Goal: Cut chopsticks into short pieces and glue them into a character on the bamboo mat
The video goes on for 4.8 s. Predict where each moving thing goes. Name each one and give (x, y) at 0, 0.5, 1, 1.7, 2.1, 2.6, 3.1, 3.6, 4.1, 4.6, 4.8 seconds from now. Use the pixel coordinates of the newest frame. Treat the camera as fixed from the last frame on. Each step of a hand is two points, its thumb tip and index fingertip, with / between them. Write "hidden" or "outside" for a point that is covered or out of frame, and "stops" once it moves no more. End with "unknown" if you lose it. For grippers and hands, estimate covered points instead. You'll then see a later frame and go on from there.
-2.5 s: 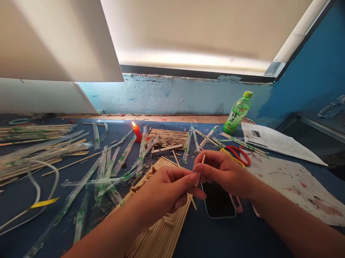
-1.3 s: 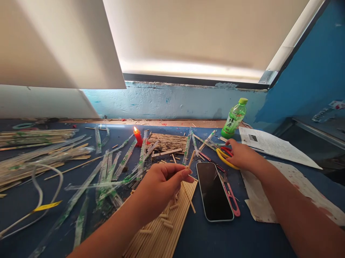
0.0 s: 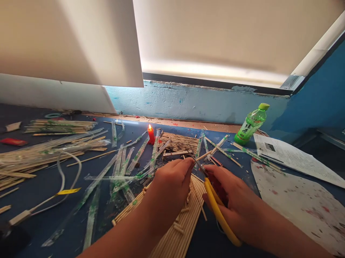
red and yellow scissors: (214, 195) (217, 195) (218, 194) (219, 194) (219, 193) (220, 195) (221, 197) (219, 194) stops
left hand: (193, 167)/(197, 166) (194, 166)/(198, 168) (201, 160)/(199, 167) (203, 162)/(200, 169) (203, 161)/(202, 172) (205, 164)/(202, 173) (206, 168)/(203, 176) (206, 164)/(200, 171) (204, 167)/(203, 174) stops
right hand: (203, 196)/(200, 174) (212, 196)/(202, 178) (205, 198)/(202, 182) (212, 196)/(209, 190) (208, 196)/(202, 178) (208, 196)/(205, 185) (215, 197)/(211, 194) (210, 197)/(204, 185) (211, 196)/(208, 193) (210, 197)/(206, 190) (210, 197)/(203, 184)

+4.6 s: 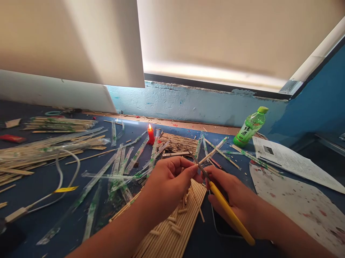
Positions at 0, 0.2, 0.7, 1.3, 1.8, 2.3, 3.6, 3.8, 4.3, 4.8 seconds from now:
red and yellow scissors: (218, 196) (218, 196) (229, 182) (245, 166) stops
partly cut chopstick length: (206, 158) (207, 158) (201, 155) (205, 164) (206, 175) (206, 170) (272, 183) (272, 184) (272, 185) (270, 190)
short chopstick piece: hidden hidden hidden hidden hidden (199, 172) (210, 187) (210, 187) (210, 190) (211, 190)
left hand: (203, 164)/(200, 175) (203, 166)/(200, 175) (199, 160)/(196, 168) (199, 168)/(199, 174) (201, 177)/(200, 185) (201, 168)/(200, 182) (212, 177)/(214, 187) (211, 177)/(212, 184) (215, 181)/(211, 189) (215, 182)/(213, 191)
right hand: (209, 198)/(205, 190) (208, 198)/(201, 185) (216, 182)/(210, 170) (222, 162)/(217, 150) (213, 180)/(209, 178) (213, 177)/(205, 179) (272, 185)/(270, 186) (273, 184)/(271, 187) (272, 183)/(268, 186) (271, 188)/(269, 195)

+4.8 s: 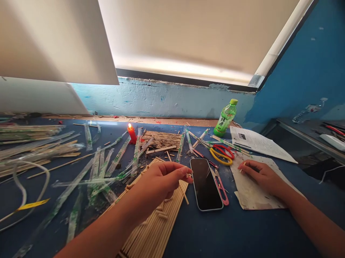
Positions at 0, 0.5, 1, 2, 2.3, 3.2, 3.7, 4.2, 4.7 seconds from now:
red and yellow scissors: (219, 153) (219, 153) (219, 153) (216, 153) (216, 152) (194, 174) (191, 177) (191, 180) (195, 174)
partly cut chopstick length: (241, 168) (196, 161) (188, 165) (185, 162) (183, 160) (175, 152) (174, 153) (175, 153) (175, 150)
short chopstick piece: (189, 176) (185, 174) (185, 170) (183, 166) (181, 165) hidden hidden hidden hidden
left hand: (192, 167)/(192, 176) (189, 165)/(190, 175) (189, 165)/(191, 175) (190, 169)/(187, 177) (189, 168)/(187, 175) (176, 160)/(177, 165) (172, 162)/(175, 165) (171, 164)/(173, 170) (176, 153)/(176, 159)
right hand: (241, 166)/(241, 172) (193, 152)/(193, 162) (185, 163)/(186, 166) (217, 155)/(215, 147) (217, 154)/(217, 146) (189, 185)/(182, 155) (184, 183)/(181, 159) (187, 184)/(179, 170) (185, 179)/(186, 174)

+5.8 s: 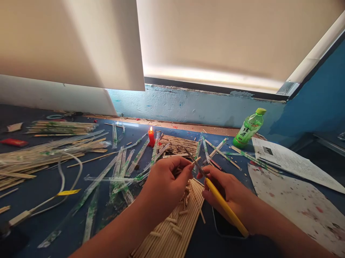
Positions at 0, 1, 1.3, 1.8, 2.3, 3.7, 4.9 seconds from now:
red and yellow scissors: (215, 191) (215, 191) (216, 193) (216, 194) (215, 193) (227, 167) hidden
left hand: (196, 167)/(196, 173) (201, 163)/(199, 173) (201, 164)/(200, 171) (202, 165)/(200, 177) (201, 164)/(198, 174) (200, 165)/(198, 174) (188, 199)/(194, 204)
right hand: (203, 193)/(200, 181) (203, 194)/(203, 188) (203, 197)/(202, 188) (203, 197)/(203, 191) (204, 193)/(207, 195) (213, 166)/(212, 160) (217, 166)/(215, 165)

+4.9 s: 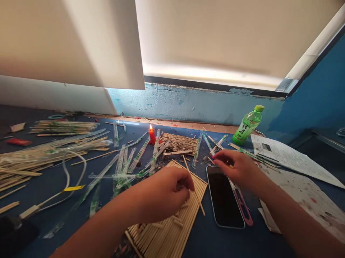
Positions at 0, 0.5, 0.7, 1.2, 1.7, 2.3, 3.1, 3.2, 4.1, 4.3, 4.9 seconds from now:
long wooden chopstick: (194, 186) (194, 186) (196, 174) (207, 158) (224, 151) (224, 146) (218, 140) (218, 140) (223, 140) (223, 141) (225, 139)
left hand: (188, 192)/(194, 197) (186, 191)/(194, 201) (193, 175)/(195, 178) (201, 169)/(200, 169) (208, 177)/(201, 177) (212, 180)/(202, 177) (210, 174)/(201, 171) (210, 174)/(201, 172) (213, 177)/(204, 173) (212, 176)/(205, 173) (214, 178)/(207, 174)
right hand: (216, 162)/(214, 161) (201, 201)/(199, 196) (203, 197)/(197, 186) (204, 176)/(202, 166) (207, 174)/(208, 174) (206, 172)/(209, 173) (229, 152)/(226, 155) (226, 157)/(222, 160) (223, 179)/(219, 179) (223, 183)/(219, 182) (223, 176)/(220, 178)

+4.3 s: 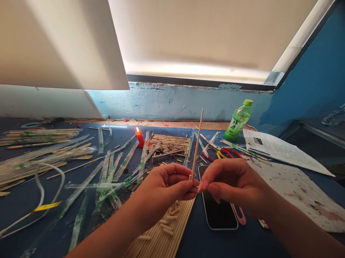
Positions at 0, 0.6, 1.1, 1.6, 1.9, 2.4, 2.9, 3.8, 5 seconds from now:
red and yellow scissors: (227, 153) (227, 153) (227, 153) (227, 153) (227, 153) (227, 153) (227, 153) (223, 157) (202, 187)
long wooden chopstick: (197, 145) (199, 143) (205, 146) (203, 146) (203, 148) (204, 149) (201, 150) (199, 145) (197, 130)
short chopstick piece: (190, 178) (191, 179) (197, 186) (196, 187) (197, 186) (197, 187) (196, 186) (192, 181) hidden
left hand: (199, 180)/(193, 176) (201, 182)/(195, 178) (205, 193)/(204, 188) (205, 193)/(207, 193) (205, 192)/(207, 192) (206, 193)/(207, 196) (204, 190)/(208, 190) (202, 185)/(196, 180) (180, 168)/(168, 141)
right hand: (208, 189)/(203, 188) (210, 180)/(206, 182) (202, 178)/(198, 179) (201, 177)/(199, 179) (203, 175)/(200, 179) (203, 175)/(198, 180) (200, 178)/(197, 180) (225, 160)/(222, 152) (196, 195)/(190, 166)

